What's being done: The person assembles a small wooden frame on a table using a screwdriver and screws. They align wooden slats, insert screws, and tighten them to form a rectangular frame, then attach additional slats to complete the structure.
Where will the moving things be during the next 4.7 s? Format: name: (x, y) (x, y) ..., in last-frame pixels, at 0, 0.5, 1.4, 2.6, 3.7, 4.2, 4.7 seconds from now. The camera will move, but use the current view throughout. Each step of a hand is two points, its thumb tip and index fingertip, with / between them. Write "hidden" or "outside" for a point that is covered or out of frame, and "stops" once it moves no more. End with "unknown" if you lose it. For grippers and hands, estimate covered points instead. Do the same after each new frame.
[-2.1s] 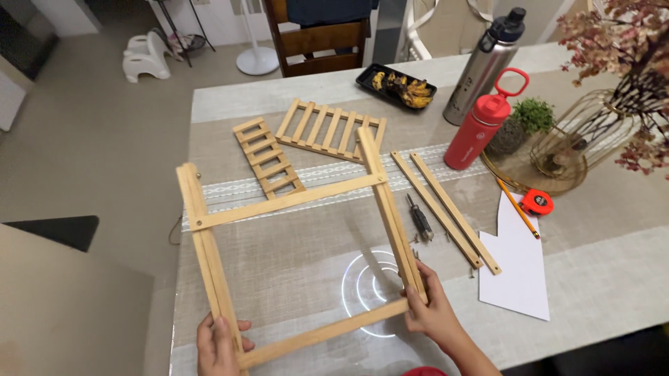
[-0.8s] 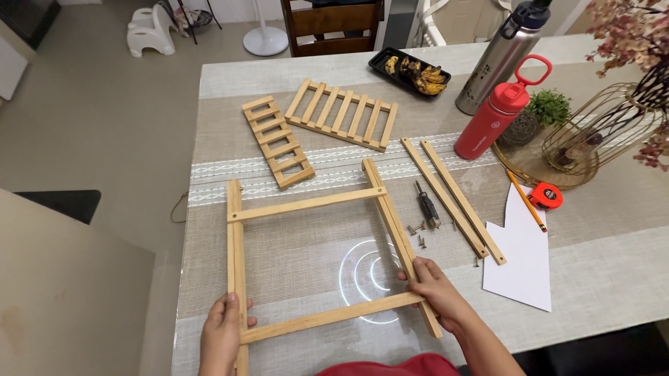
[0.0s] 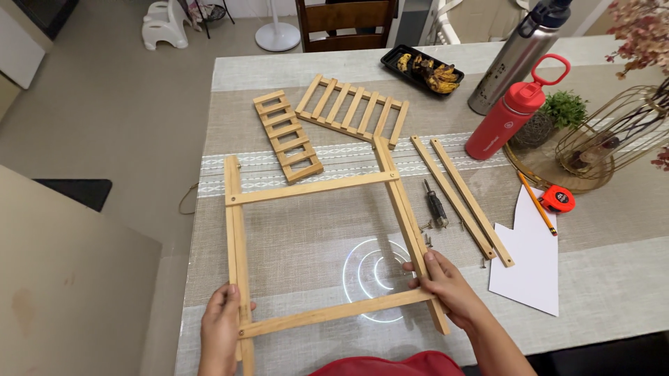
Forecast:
rectangular wooden frame: (326, 249) (332, 246) (347, 239) (325, 255) stops
small metal screw: (393, 175) (403, 168) (408, 158) (380, 188) (382, 187) (377, 185) (376, 183)
left hand: (232, 286)/(240, 286) (238, 287)/(245, 284) (251, 281)/(260, 278) (244, 293)/(250, 294) (246, 301)/(248, 286) (255, 289)/(250, 293) (242, 290)/(245, 295)
right hand: (425, 257)/(414, 255) (431, 258)/(422, 247) (450, 241)/(439, 241) (409, 265)/(410, 251) (411, 276)/(416, 246) (419, 269)/(413, 243) (423, 254)/(412, 247)

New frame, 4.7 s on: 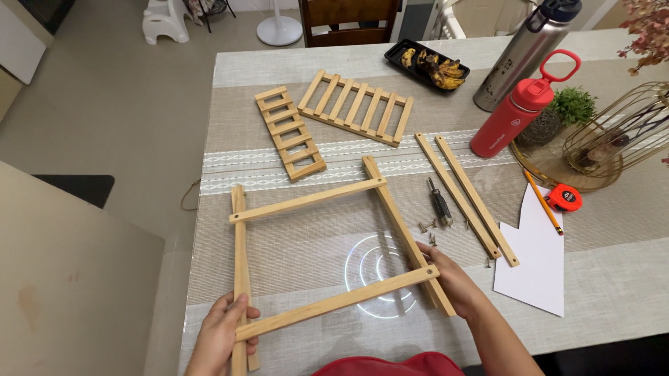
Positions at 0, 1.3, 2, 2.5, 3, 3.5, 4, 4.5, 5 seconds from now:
rectangular wooden frame: (326, 253) (331, 253) (327, 264) (363, 250) (349, 251) (420, 204) (329, 259) (316, 277) (317, 262)
small metal screw: (379, 182) (427, 187) (468, 203) (501, 216) (500, 213) hidden hidden hidden hidden
left hand: (244, 291)/(247, 296) (228, 295)/(227, 278) (227, 295)/(194, 264) (247, 251)/(215, 223) (241, 226)/(229, 229) (358, 181)/(372, 194) (193, 242)/(230, 218) (250, 271)/(226, 256) (247, 276)/(222, 258)
right hand: (427, 254)/(416, 246) (423, 213)/(418, 188) (458, 241)/(454, 202) (480, 228)/(455, 206) (477, 230)/(473, 197) (436, 93)/(412, 44) (230, 223)/(254, 161) (305, 227)/(300, 184) (392, 155)/(393, 122)

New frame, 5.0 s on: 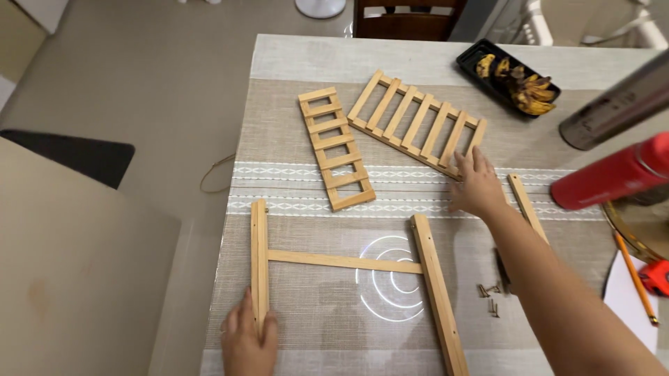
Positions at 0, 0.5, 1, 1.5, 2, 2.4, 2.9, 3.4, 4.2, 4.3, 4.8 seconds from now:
rectangular wooden frame: (350, 308) (346, 302) (344, 317) (349, 329) (355, 327) (356, 325) (359, 334) stops
narrow slatted wooden panel: (336, 148) (336, 148) (328, 142) (345, 173) (342, 157) (398, 237) (435, 315) (429, 316) stops
left hand: (271, 315)/(245, 290) (269, 313)/(248, 291) (270, 328)/(245, 289) (269, 341)/(245, 299) (257, 328)/(252, 304) (251, 323)/(252, 300) (251, 323)/(253, 308) (234, 313)/(243, 300) (231, 308)/(242, 296) stops
right hand: (450, 191)/(457, 152) (424, 181)/(426, 144) (329, 209)/(332, 161) (374, 199)/(368, 162) (355, 219)/(361, 161) (463, 255)/(424, 235) (453, 295)/(447, 276) (436, 307)/(433, 271) stops

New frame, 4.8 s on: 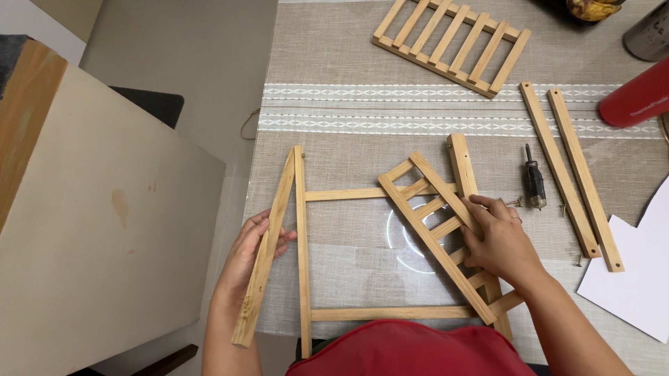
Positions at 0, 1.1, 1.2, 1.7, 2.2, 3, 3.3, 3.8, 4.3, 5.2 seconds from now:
rectangular wooden frame: (382, 253) (383, 250) (379, 250) (365, 250) (362, 249) (363, 242) (456, 200) (422, 187) (369, 229) (358, 235)
narrow slatted wooden panel: (451, 237) (513, 237) (506, 235) (498, 239) (501, 236) (501, 236) (501, 236) (501, 236) (501, 236) (509, 211)
small metal screw: hidden hidden hidden hidden hidden hidden hidden hidden (472, 167) (440, 175)
left hand: (265, 218)/(275, 213) (291, 242)/(287, 227) (291, 243)/(285, 227) (298, 244)/(271, 220) (295, 247)/(262, 220) (267, 232)/(251, 223) (325, 179)/(311, 163) (459, 183)/(458, 174) (241, 217)/(274, 205) (283, 232)/(272, 222)
right hand: (465, 230)/(468, 200) (533, 240)/(549, 218) (525, 240)/(540, 219) (515, 247)/(526, 224) (534, 225)/(534, 209) (464, 231)/(468, 196) outside/(623, 141) (412, 227)/(468, 25) (250, 239)/(291, 176) (525, 218)/(536, 189)

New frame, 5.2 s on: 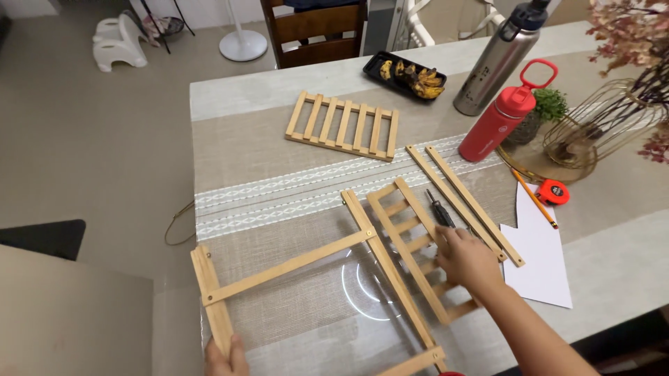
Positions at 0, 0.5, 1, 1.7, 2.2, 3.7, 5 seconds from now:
rectangular wooden frame: (314, 311) hidden hidden (314, 326) (321, 328) (320, 326) (322, 317)
narrow slatted wooden panel: (423, 251) (349, 196) (363, 174) stops
black screwdriver: (441, 213) (441, 213) (453, 207) (401, 240) (382, 242) (380, 239) (391, 227)
right hand: (438, 252)/(436, 227) (371, 191)/(364, 178) (456, 221)/(460, 202) (411, 251)/(402, 239) (397, 239)/(396, 235) (388, 214)/(396, 223) (401, 235)/(401, 206)

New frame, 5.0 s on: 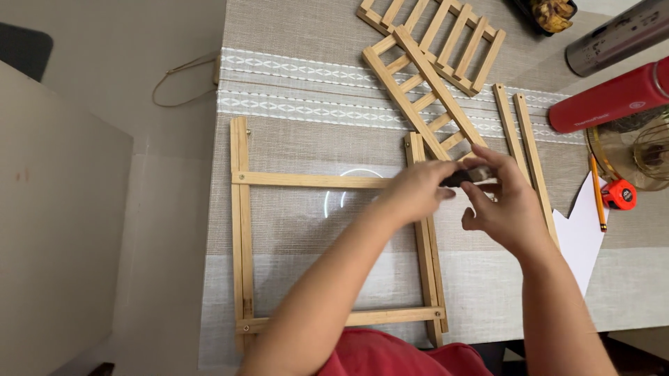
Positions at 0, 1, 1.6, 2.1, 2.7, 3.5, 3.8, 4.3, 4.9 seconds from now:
black screwdriver: (462, 176) (461, 165) (463, 168) (469, 172) (474, 170) (529, 198) (523, 217) (525, 211) (514, 223)
left hand: (457, 196)/(458, 168) (456, 185)/(454, 164) (451, 184)/(450, 163) (454, 180)/(450, 159) (425, 185)/(430, 175) (428, 188)/(432, 184) (428, 194)/(430, 178) (441, 188)/(429, 179) (446, 218)/(438, 209)
right hand: (462, 189)/(474, 155) (471, 175)/(464, 150) (457, 180)/(467, 155) (453, 176)/(465, 156) (459, 181)/(469, 158) (536, 212)/(542, 213) (520, 232)/(527, 235) (514, 227)/(523, 218) (459, 224)/(462, 216)

